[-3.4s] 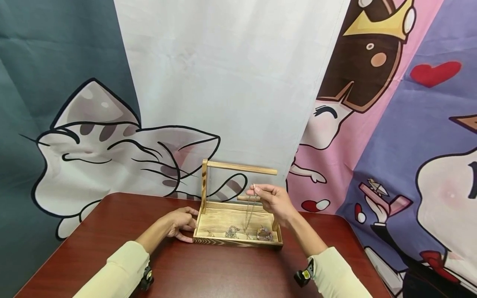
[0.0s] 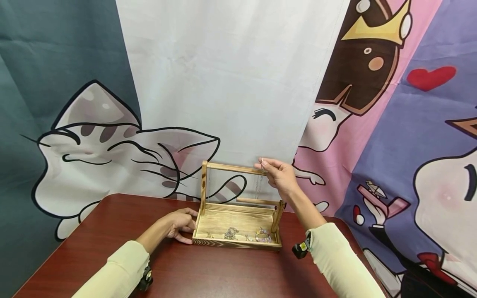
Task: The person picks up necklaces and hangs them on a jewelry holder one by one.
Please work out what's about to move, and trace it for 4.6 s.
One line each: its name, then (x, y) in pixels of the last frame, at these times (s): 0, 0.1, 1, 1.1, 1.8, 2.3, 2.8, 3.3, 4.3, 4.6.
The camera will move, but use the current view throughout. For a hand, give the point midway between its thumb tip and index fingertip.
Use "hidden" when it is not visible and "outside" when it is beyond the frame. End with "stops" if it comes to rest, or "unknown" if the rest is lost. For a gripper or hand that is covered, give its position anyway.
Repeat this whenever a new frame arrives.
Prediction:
thin silver chain necklace: (259, 186) (256, 187) (243, 188) (240, 188) (224, 190) (219, 190) stops
right hand: (260, 161) (259, 161) (243, 164) (240, 165) (224, 168) (214, 171) (216, 176) (219, 182) (215, 215) (217, 225)

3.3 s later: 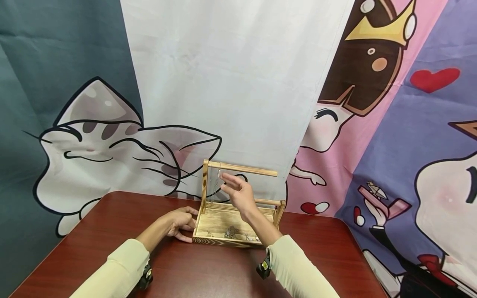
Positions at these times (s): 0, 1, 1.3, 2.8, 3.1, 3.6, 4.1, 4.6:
silver necklace with round pendant: (231, 232) (231, 232) (231, 232) (230, 218) stops
right hand: (220, 181) (216, 214) (218, 223) (223, 225) (223, 221) (231, 220) (234, 224) (230, 231)

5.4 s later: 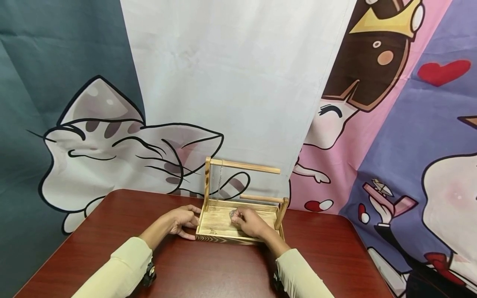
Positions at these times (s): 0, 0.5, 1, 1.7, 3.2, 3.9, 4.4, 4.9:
silver necklace with round pendant: (233, 215) (234, 216) (236, 216) (237, 217) (236, 211) (239, 211) (247, 201) (256, 191)
right hand: (232, 222) (235, 225) (241, 227) (235, 217) (238, 189) (244, 176) (251, 167) (261, 156)

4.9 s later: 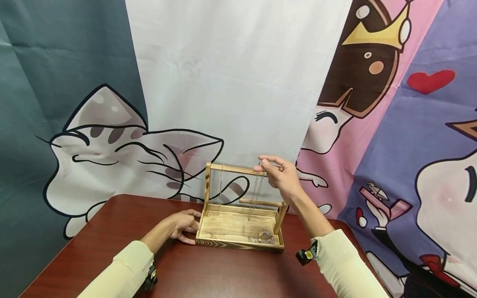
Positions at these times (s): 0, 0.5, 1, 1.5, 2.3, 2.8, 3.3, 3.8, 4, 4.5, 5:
silver necklace with round pendant: (256, 194) (264, 183) (270, 176) (275, 168) (285, 164) (282, 170) (276, 176) (268, 181) (266, 183) (259, 186) (253, 188)
right hand: (260, 160) (270, 148) (277, 139) (284, 130) (291, 127) (289, 134) (281, 140) (274, 146) (271, 148) (262, 152) (255, 156)

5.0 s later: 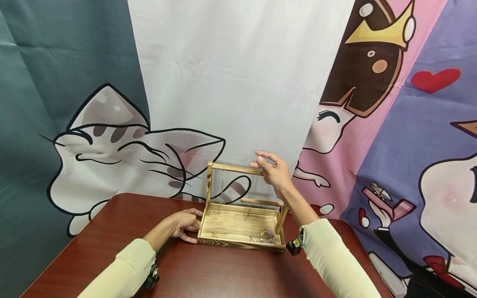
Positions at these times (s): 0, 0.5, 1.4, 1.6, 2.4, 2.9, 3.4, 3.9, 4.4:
silver necklace with round pendant: (254, 188) (246, 190) (233, 195) stops
right hand: (257, 156) (248, 161) (233, 170) (232, 172) (234, 178) (232, 187) (231, 200) (236, 212) (244, 219)

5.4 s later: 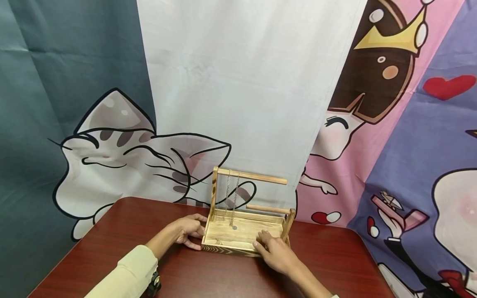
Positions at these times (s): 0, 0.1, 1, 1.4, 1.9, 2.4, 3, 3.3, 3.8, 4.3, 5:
gold and silver jewelry bunch: hidden hidden hidden hidden hidden hidden (257, 244) (253, 242) (253, 238) (249, 240) (244, 243)
right hand: (255, 242) (255, 243) (256, 245) (260, 246) (261, 251) (260, 248) (252, 243) (246, 238) (244, 232) (241, 233) (241, 229)

